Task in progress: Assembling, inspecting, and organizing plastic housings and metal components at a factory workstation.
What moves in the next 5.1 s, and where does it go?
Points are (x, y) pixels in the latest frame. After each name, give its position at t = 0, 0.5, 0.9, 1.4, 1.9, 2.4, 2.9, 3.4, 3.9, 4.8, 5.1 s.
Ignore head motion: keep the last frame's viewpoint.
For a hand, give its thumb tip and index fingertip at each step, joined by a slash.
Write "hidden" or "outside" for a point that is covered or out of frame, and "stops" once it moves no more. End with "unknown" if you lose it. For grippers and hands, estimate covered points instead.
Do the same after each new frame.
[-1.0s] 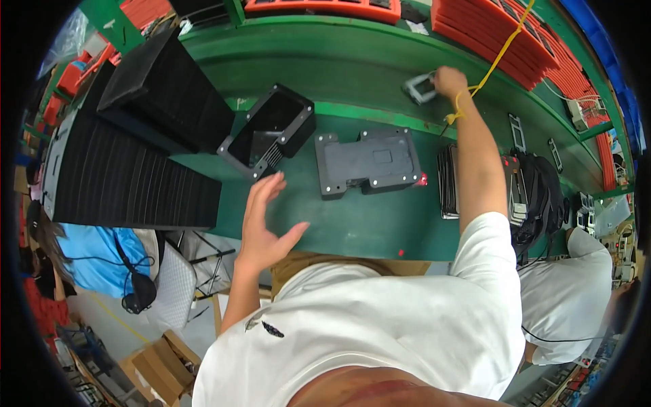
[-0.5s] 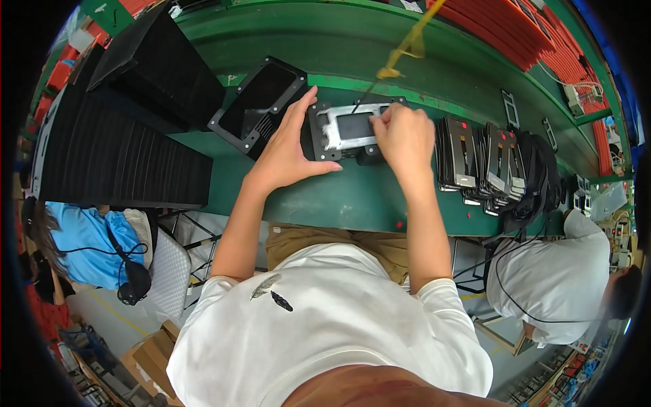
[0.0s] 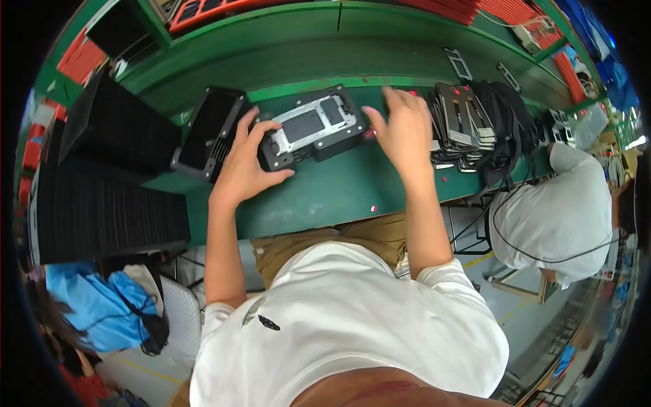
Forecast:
phone screen panel with metal back: hidden (299, 163) (332, 203) (307, 173) (311, 119) (320, 120) (314, 118) (306, 127) (306, 127) hidden hidden
thin tool on yellow cord: (339, 17) (339, 17) (339, 17) (339, 17) (339, 17) (339, 17) (336, 56) (333, 104) (330, 156) hidden hidden
left hand: (285, 174)/(276, 119) (326, 196)/(312, 140) (344, 220)/(321, 168) (265, 175)/(313, 156) (300, 139)/(283, 90) (313, 139)/(300, 85) (305, 141)/(286, 89) (280, 150)/(279, 119) (285, 162)/(284, 118) (220, 246)/(224, 227) (207, 317)/(214, 301)
right hand: (373, 112)/(385, 102) (354, 183)/(342, 169) (340, 189)/(335, 185) (358, 144)/(352, 134) (368, 93)/(357, 85) (347, 107)/(343, 98) (340, 112)/(341, 98) (351, 19)/(346, 31) (315, 158)/(312, 176) (217, 241)/(203, 206) (149, 312)/(137, 245)

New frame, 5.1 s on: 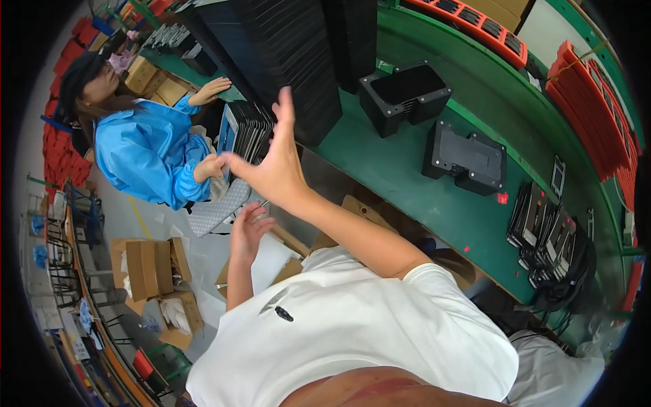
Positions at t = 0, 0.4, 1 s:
stack of phone screen panels: (247, 132) (253, 169) (403, 201)
left hand: (249, 208)/(265, 203) (226, 177)/(265, 160) (396, 200)/(401, 181)
right hand: (233, 142)/(289, 91) (229, 159)/(244, 128) (411, 247)/(444, 212)

